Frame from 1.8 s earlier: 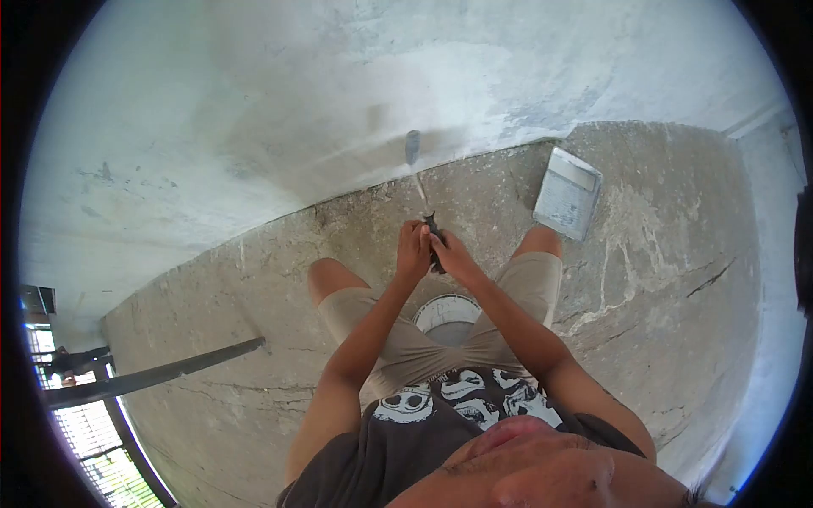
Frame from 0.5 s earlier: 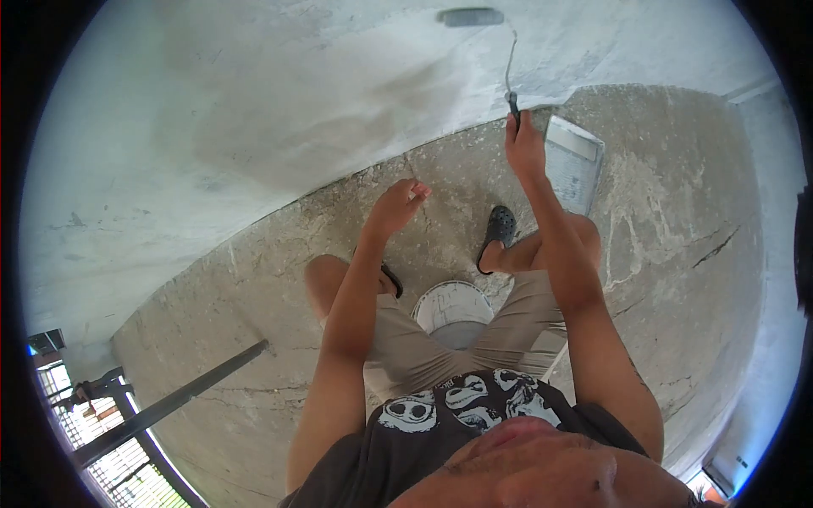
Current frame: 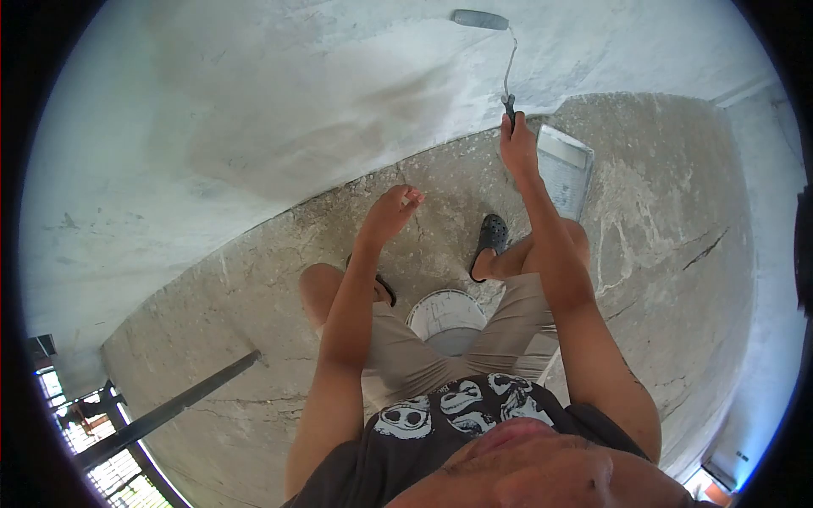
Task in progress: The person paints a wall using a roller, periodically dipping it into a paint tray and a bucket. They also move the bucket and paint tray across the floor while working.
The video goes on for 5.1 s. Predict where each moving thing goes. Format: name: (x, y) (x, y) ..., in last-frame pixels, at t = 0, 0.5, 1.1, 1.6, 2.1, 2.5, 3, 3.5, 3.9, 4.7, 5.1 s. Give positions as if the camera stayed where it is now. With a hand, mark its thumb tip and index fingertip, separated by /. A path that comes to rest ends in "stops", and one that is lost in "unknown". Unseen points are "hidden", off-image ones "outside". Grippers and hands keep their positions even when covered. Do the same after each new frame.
small paint roller with black handle: (509, 66) (498, 77) (477, 114) (490, 62) (466, 78) (459, 108) (461, 105) (449, 97) (440, 94) (453, 84) (452, 91)
left hand: (419, 201)/(414, 196) (413, 198)/(407, 192) (410, 201)/(404, 195) (408, 199)/(403, 193) (402, 196)/(396, 189) stops
right hand: (501, 124)/(508, 128) (491, 132)/(499, 137) (484, 149)/(492, 151) (492, 119)/(500, 121) (457, 133)/(467, 133) (460, 152)/(471, 151) (462, 148)/(471, 149) (444, 140)/(450, 147) (436, 135)/(446, 139) (452, 136)/(462, 140) (456, 137)/(463, 138)

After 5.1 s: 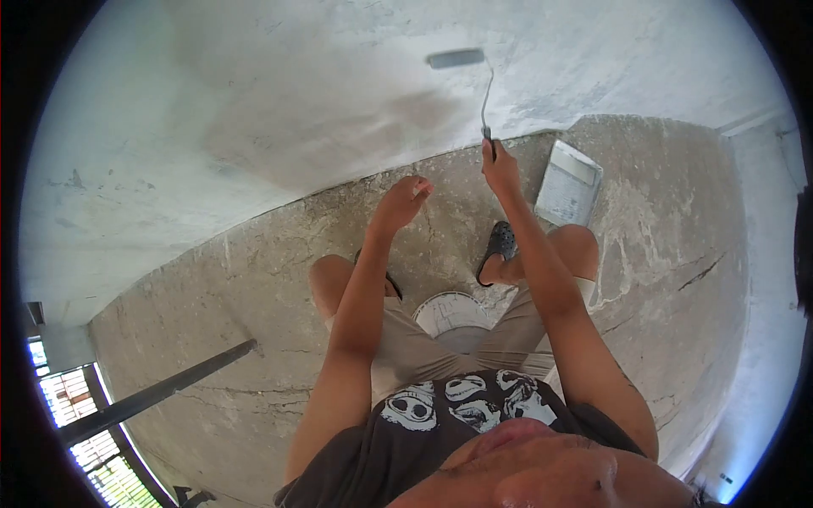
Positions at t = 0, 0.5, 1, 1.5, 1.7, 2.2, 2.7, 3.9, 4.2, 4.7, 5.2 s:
small paint roller with black handle: (488, 97) (488, 62) (487, 70) (483, 58) (466, 109) (474, 86) (517, 129) (525, 136) (526, 132) (527, 132) (477, 74)
left hand: (429, 190)/(425, 185) (433, 190)/(426, 185) (432, 188)/(427, 184) (436, 190)/(431, 185) (436, 191)/(430, 188) (255, 289)/(199, 231) unknown
right hand: (488, 140)/(492, 143) (482, 114)/(487, 122) (480, 126)/(484, 134) (474, 107)/(474, 117) (465, 148)/(469, 155) (488, 139)/(493, 148) (524, 180)/(520, 191) (531, 181)/(530, 189) (536, 174)/(536, 180) (532, 180)/(532, 184) (477, 141)/(478, 145)

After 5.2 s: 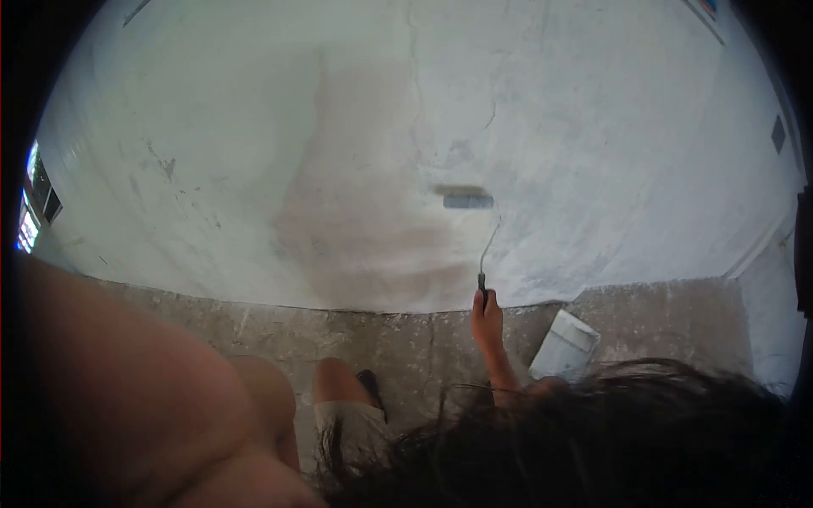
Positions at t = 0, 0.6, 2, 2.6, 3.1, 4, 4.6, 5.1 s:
small paint roller with black handle: (489, 241) (464, 241) (460, 277) (443, 275) (486, 261) (452, 211) (444, 229) (442, 277)
right hand: (478, 293)/(480, 297) (451, 283)/(455, 287) (452, 307)/(458, 308) (434, 302)/(436, 307) (480, 296)/(486, 301) (437, 257)/(441, 263) (428, 276)/(431, 284) (430, 311)/(435, 318)

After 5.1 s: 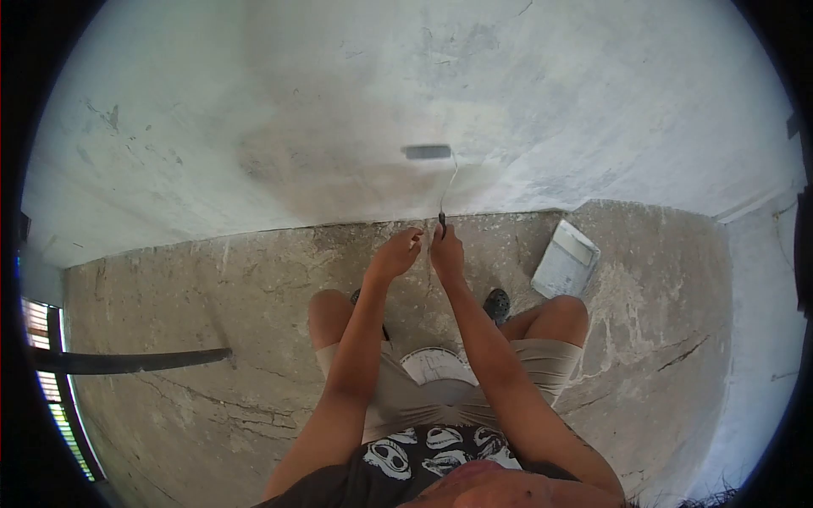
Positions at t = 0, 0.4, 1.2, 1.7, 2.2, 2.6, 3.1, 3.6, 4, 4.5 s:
small paint roller with black handle: (450, 184) (444, 184) (453, 201) (472, 183) (554, 216) (580, 300) (563, 305) (559, 342) (548, 380) (541, 383)
rectangular paint tray: (565, 260) (565, 260) (565, 260) (565, 260) (565, 260) (565, 260) (571, 265) (561, 302) (549, 337) (552, 338)
left hand: (418, 243)/(419, 232) (419, 240)/(419, 231) (418, 242)/(419, 232) (418, 239)/(418, 230) (418, 244)/(421, 233) (412, 251)/(412, 241) (417, 254)/(414, 247) (417, 258)/(414, 250) stops
right hand: (438, 225)/(443, 231) (433, 222)/(437, 230) (446, 234)/(450, 243) (462, 220)/(465, 228) (563, 247)/(568, 251) (567, 319)/(572, 321) (553, 330)/(558, 327) (551, 368)/(557, 365) (542, 400)/(544, 402) (539, 403)/(537, 409)

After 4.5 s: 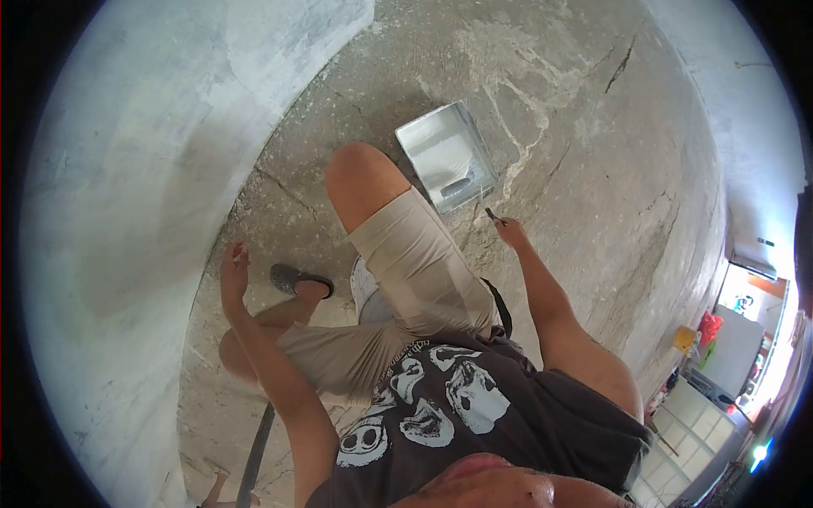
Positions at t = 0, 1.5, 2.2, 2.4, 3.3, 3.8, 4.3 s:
small paint roller with black handle: (480, 199) (476, 210) (475, 196) (469, 191) (462, 171) (454, 90) (219, 91)
left hand: (245, 247)/(240, 241) (247, 245)/(242, 238) (244, 245)/(241, 238) (246, 243)/(242, 237) (242, 241)/(236, 233) (237, 246)/(230, 236) (226, 258)/(218, 250)
right hand: (495, 221)/(499, 225) (486, 230)/(492, 231) (483, 222)/(488, 221) (478, 216)/(483, 218) (468, 188)/(474, 202) (464, 130)/(462, 138) (251, 151)/(261, 157)

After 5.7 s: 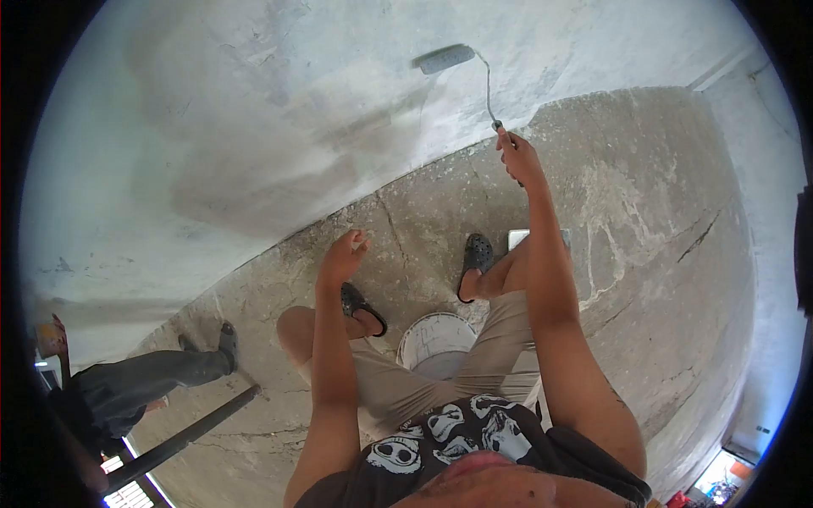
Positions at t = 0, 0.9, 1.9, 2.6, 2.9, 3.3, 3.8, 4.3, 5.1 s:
small paint roller with black handle: (488, 91) (480, 120) (464, 127) (452, 155) (451, 159) (472, 115) (454, 146) (451, 136) (447, 117)
right hand: (500, 131)/(502, 152) (487, 147)/(493, 156) (472, 155)/(477, 169) (454, 175)/(462, 189) (456, 180)/(459, 188) (494, 130)/(500, 139) (457, 163)/(467, 172) (458, 158)/(470, 165) (459, 151)/(471, 163)

